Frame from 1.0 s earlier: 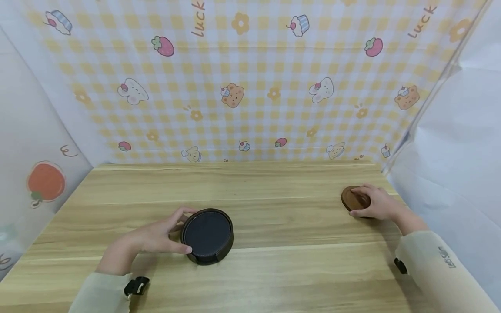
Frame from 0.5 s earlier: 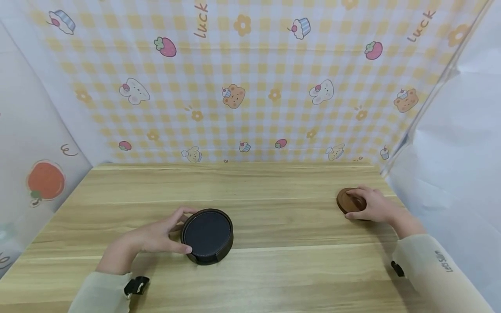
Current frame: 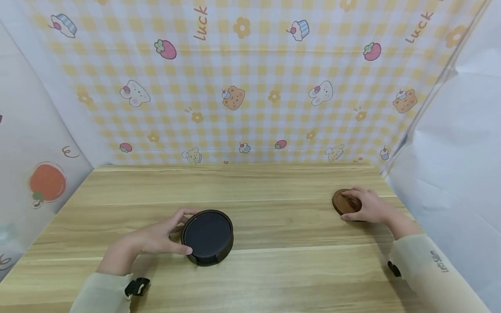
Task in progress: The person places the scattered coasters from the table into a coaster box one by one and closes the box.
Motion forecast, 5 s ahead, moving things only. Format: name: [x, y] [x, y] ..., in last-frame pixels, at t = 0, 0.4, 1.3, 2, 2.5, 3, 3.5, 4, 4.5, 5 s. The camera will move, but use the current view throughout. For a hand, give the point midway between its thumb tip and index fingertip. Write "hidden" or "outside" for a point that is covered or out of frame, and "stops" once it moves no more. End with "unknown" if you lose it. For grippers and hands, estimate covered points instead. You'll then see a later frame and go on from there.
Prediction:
round brown coaster: [347, 203] [340, 202] [322, 201] [301, 202] [287, 203] [265, 212] [238, 220] [212, 228] [205, 232] [203, 233]
right hand: [339, 206] [334, 205] [315, 205] [295, 207] [280, 210] [258, 219] [230, 229] [204, 238] [196, 243] [194, 243]

